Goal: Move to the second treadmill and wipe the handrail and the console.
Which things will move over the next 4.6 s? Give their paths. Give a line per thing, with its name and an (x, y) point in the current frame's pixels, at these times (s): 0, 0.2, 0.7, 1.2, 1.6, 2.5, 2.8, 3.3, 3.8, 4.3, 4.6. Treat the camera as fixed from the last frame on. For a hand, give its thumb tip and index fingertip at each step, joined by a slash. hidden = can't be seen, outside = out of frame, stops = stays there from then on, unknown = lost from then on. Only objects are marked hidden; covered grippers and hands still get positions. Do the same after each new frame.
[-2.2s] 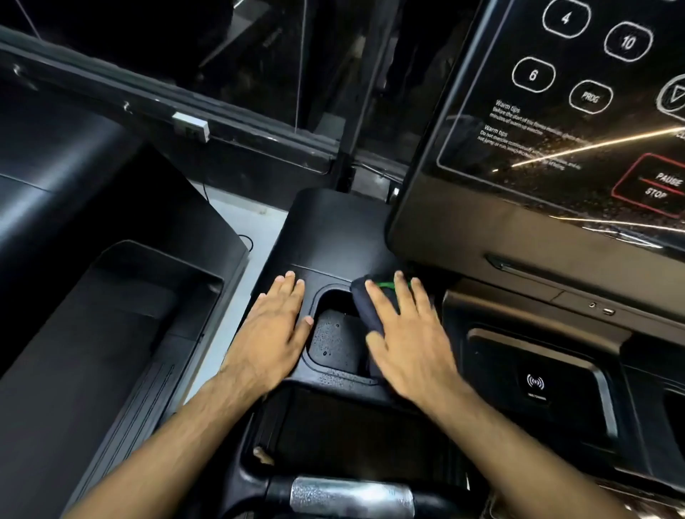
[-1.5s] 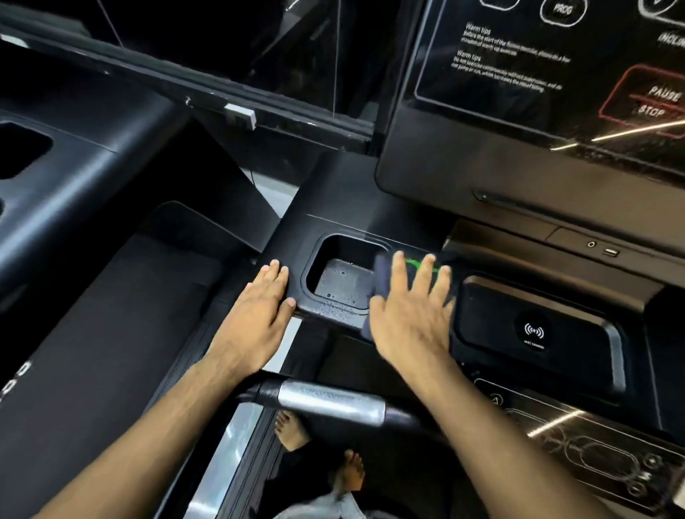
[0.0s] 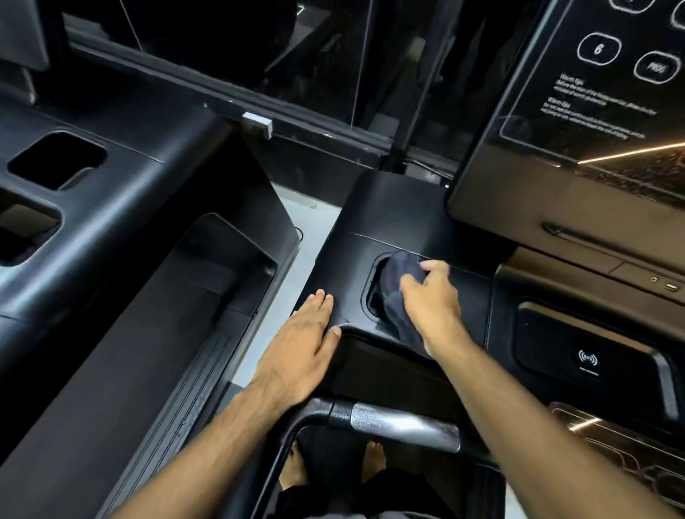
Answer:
dark blue cleaning cloth with green patch: (400, 294) (376, 289) (392, 302) (394, 270) (409, 271) (376, 296) (388, 296) (421, 270) (429, 269) (408, 306) (369, 339)
left hand: (338, 323)/(330, 286) (332, 304)/(327, 273) (344, 302)/(337, 273) (346, 304)/(341, 273) (344, 301)/(339, 272) (341, 302)/(340, 275) (340, 303)/(339, 274) (345, 305)/(342, 275) (343, 306)/(338, 274) (332, 323)/(333, 292) (320, 341)/(317, 310)
right hand: (412, 281)/(419, 271) (381, 269)/(400, 274) (418, 334)/(405, 332) (404, 299)/(393, 305) (407, 309)/(376, 296) (381, 273)/(385, 268) (384, 309)/(380, 298) (437, 299)/(437, 299) (423, 319)/(407, 300) (414, 320)/(395, 294) (408, 365)/(360, 361)

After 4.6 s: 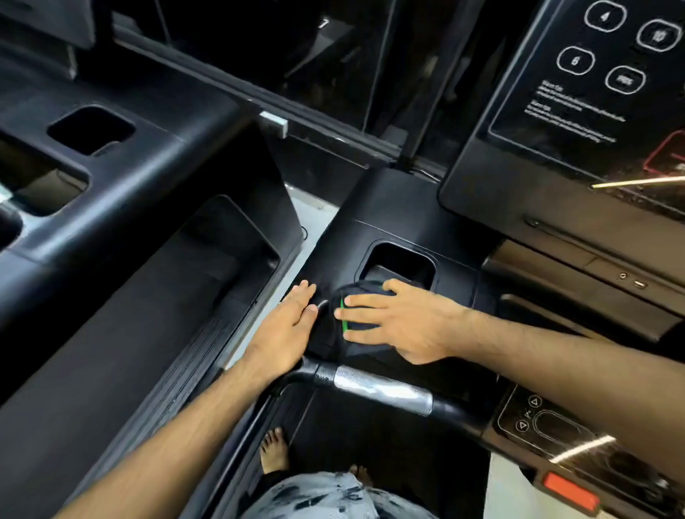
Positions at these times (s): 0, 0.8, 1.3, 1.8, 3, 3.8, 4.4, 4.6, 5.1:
dark blue cleaning cloth with green patch: (359, 310) (395, 322) (407, 325) (354, 299) (412, 339) (366, 373) (392, 372) (325, 360) (346, 371)
left hand: (313, 306)/(313, 281) (314, 357)/(304, 319) (308, 363)/(301, 325) (302, 366)/(295, 329) (297, 377)/(288, 340) (291, 390)/(290, 348) (283, 394)/(289, 350) (281, 394)/(288, 350) (270, 399)/(284, 356)
right hand: (392, 338)/(348, 330) (422, 370)/(393, 361) (438, 369)/(401, 367) (379, 340)/(348, 337) (449, 367)/(439, 361) (366, 406)/(365, 361) (383, 393)/(398, 362) (315, 389)/(328, 353) (348, 417)/(315, 379)

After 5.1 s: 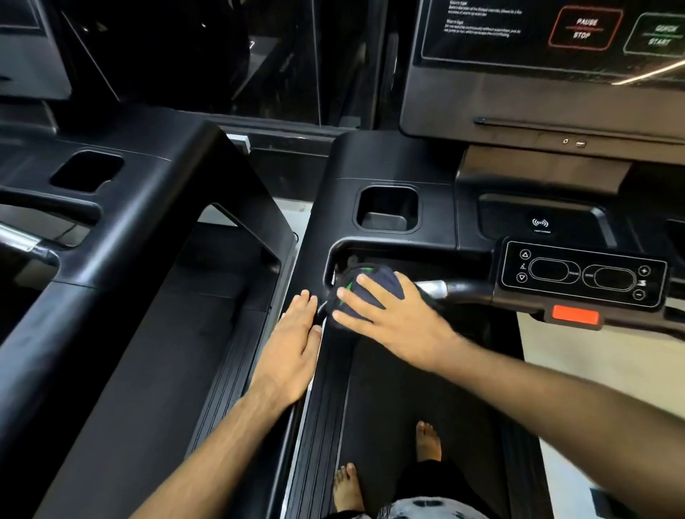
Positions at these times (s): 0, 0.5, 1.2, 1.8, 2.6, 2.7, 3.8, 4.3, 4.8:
dark blue cleaning cloth with green patch: (369, 289) (406, 293) (411, 293) (360, 292) (421, 352) (406, 316) (333, 373) (320, 355) (322, 364)
left hand: (315, 324)/(314, 290) (325, 326)/(317, 290) (324, 320)/(318, 287) (321, 323)/(315, 290) (326, 321)/(321, 288) (326, 320)/(322, 286) (308, 339)/(312, 305) (307, 351)/(301, 325) (302, 368)/(295, 340)
right hand: (383, 326)/(346, 303) (429, 323)/(380, 318) (429, 296)/(417, 293) (356, 304)/(354, 295) (425, 336)/(442, 322) (425, 306)/(444, 299) (340, 389)/(341, 343) (313, 337)/(328, 316) (312, 368)/(326, 340)

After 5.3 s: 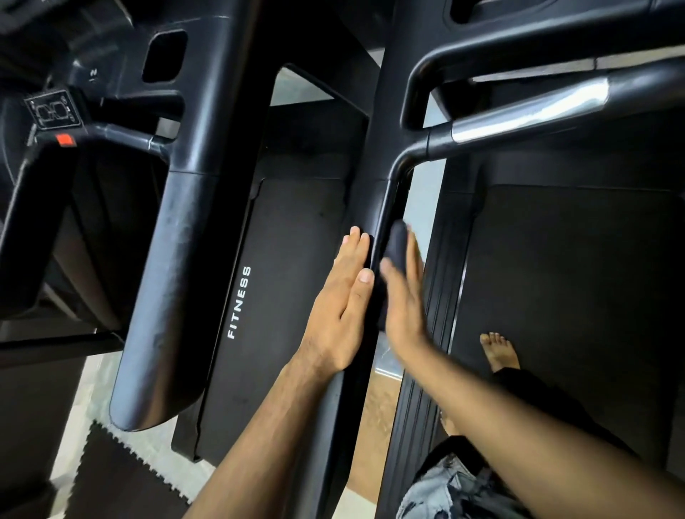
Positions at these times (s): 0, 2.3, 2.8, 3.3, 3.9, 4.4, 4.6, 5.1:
dark blue cleaning cloth with green patch: (394, 257) (368, 410) (355, 455) (345, 494) outside (269, 506) (274, 499) (289, 496)
left hand: (363, 271)/(361, 238) (324, 433)/(328, 383) unknown
right hand: (384, 260)/(405, 224) (368, 420)/(390, 377) unknown

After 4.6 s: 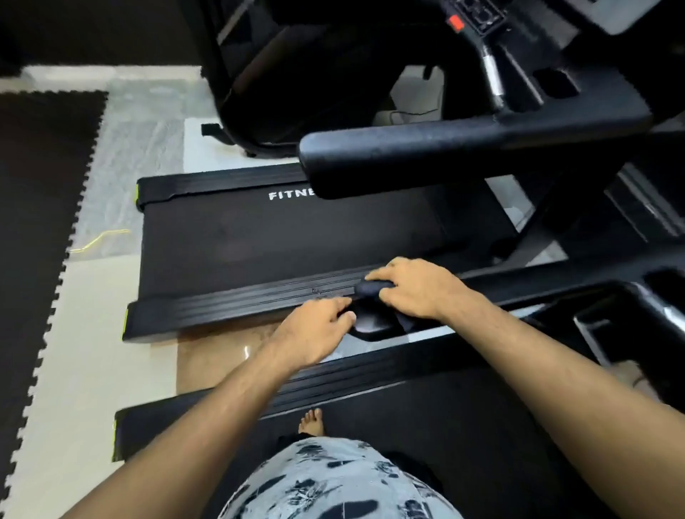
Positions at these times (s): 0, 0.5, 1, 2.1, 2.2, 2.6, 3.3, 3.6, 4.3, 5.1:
dark blue cleaning cloth with green patch: (380, 292) (361, 303) (373, 306) (401, 294) (394, 306) (418, 290) (435, 284) (447, 281) (463, 272) (511, 265)
left hand: (351, 313)/(354, 310) (357, 311)/(342, 292) (373, 311)/(351, 291) (395, 295)/(369, 291) (394, 294)/(371, 290) (400, 300)/(380, 288) (418, 295)/(399, 283) (430, 294)/(411, 281) (456, 286)/(436, 276) (505, 275)/(477, 265)
right hand: (384, 290)/(364, 276) (352, 295)/(346, 297) (352, 294)/(352, 309) (390, 290)/(386, 303) (390, 289)/(375, 293) (408, 281)/(406, 298) (428, 280)/(421, 289) (446, 277)/(449, 288) (461, 276)/(454, 282) (510, 264)/(511, 274)

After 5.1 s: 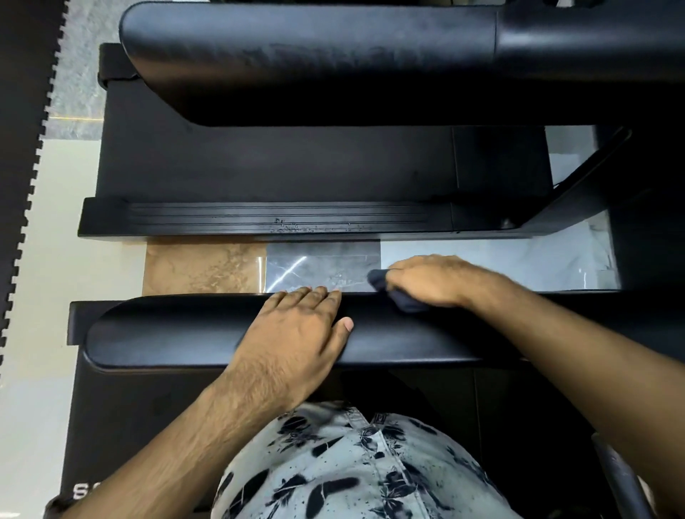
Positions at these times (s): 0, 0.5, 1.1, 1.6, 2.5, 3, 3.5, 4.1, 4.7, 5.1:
dark blue cleaning cloth with green patch: (394, 290) (399, 302) (442, 296) (525, 282) (565, 282) (565, 288) (587, 296) (624, 291) (656, 288) (676, 286)
left hand: (353, 315)/(342, 279) (388, 315)/(375, 280) (431, 312)/(415, 278) (479, 306)/(461, 274) (536, 303)/(516, 271) (566, 301)/(545, 270) (602, 303)/(580, 271) (637, 308)/(614, 277) (673, 307)/(641, 280) (680, 308)/(657, 280)
right hand: (389, 289)/(392, 302) (403, 298)/(379, 295) (447, 292)/(429, 286) (504, 277)/(494, 288) (555, 274)/(552, 288) (583, 282)/(566, 290) (594, 288)/(564, 280) (629, 284)/(603, 290) (667, 285)/(638, 288) outside/(662, 284)

